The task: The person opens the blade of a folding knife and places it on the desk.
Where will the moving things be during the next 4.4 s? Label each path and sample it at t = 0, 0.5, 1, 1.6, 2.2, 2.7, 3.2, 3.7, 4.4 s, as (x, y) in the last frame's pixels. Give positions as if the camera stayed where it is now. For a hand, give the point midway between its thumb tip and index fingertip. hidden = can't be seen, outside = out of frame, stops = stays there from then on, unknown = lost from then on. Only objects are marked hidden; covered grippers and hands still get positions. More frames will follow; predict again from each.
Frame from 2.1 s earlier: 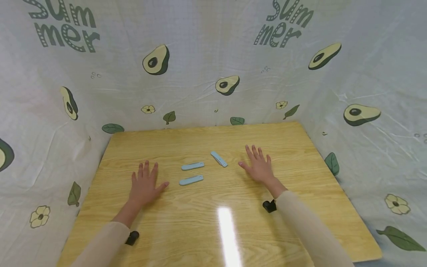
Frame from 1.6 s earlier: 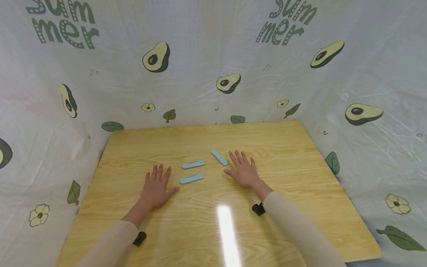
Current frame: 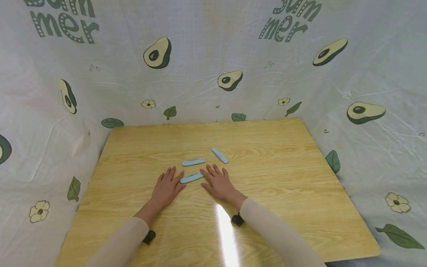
light blue folding knife: (192, 178) (193, 181) (195, 180) (199, 173) (200, 177) (201, 178) (202, 177) (207, 179) (204, 175)
left hand: (183, 180) (184, 183) (185, 184) (190, 175) (195, 178) (197, 180) (196, 179) (199, 180) (193, 175)
right hand: (201, 178) (202, 182) (205, 182) (209, 174) (203, 176) (203, 176) (204, 169) (200, 170) (218, 161)

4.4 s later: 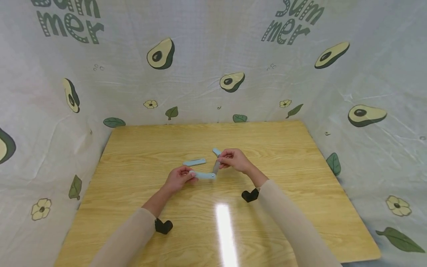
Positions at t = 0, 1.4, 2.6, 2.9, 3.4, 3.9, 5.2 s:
light blue folding knife: (195, 162) (195, 162) (195, 162) (195, 162) (195, 162) (194, 162) (203, 166)
left hand: (194, 176) (188, 175) (187, 171) (180, 166) (181, 165) (182, 164) (198, 167)
right hand: (219, 162) (226, 172) (225, 169) (221, 160) (208, 158) (205, 159) (205, 166)

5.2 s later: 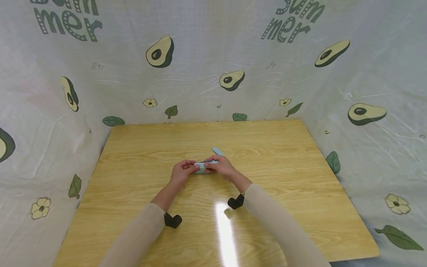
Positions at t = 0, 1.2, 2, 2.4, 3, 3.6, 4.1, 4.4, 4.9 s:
light blue folding knife: (203, 165) (207, 170) (210, 177) (209, 176) (201, 169) (202, 168) (202, 177) stops
left hand: (198, 166) (199, 172) (202, 177) (198, 173) (186, 168) (185, 169) (186, 176) stops
right hand: (204, 165) (207, 165) (206, 165) (215, 159) (224, 164) (225, 168) (227, 173) stops

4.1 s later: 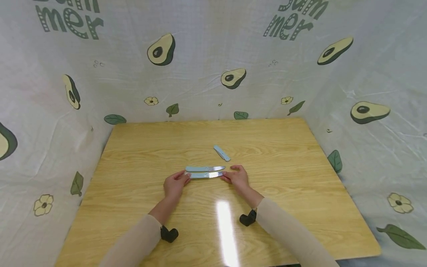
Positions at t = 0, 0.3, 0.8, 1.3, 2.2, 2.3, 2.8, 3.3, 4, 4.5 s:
light blue folding knife: (222, 154) (222, 154) (222, 154) (222, 154) (220, 152) (220, 151) (219, 151) (218, 149) (211, 148) (204, 156)
left hand: (187, 174) (186, 173) (186, 173) (188, 155) (213, 153) (214, 154) (216, 153) (215, 152) (204, 149) (198, 152)
right hand: (228, 171) (227, 173) (227, 174) (233, 149) (227, 155) (226, 155) (226, 156) (225, 154) (220, 151) (214, 157)

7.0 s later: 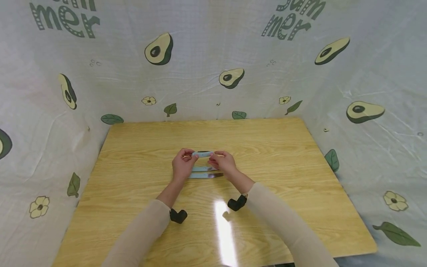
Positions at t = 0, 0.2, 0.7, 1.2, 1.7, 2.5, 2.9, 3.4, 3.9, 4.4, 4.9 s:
light blue folding knife: (203, 154) (203, 157) (208, 155) (204, 161) (204, 164) (206, 167) (207, 172) (206, 171) (200, 166) (200, 161) (202, 175)
left hand: (197, 155) (203, 159) (208, 163) (200, 155) (202, 163) (201, 169) (203, 173) (198, 172) (188, 168) (184, 164) (188, 175)
right hand: (213, 153) (211, 151) (209, 155) (205, 160) (207, 162) (206, 161) (203, 166) (215, 159) (225, 161) (224, 160) (227, 171)

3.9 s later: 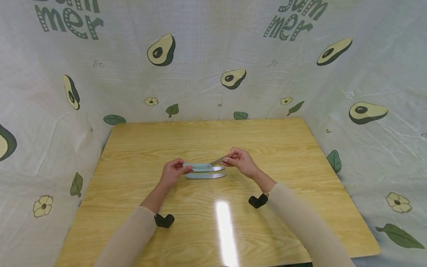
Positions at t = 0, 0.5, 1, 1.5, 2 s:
light blue folding knife: (202, 166) (202, 161) (204, 176) (203, 182) (203, 183)
left hand: (189, 168) (186, 165) (190, 175) (188, 180) (188, 180)
right hand: (227, 161) (226, 160) (228, 172) (228, 178) (229, 180)

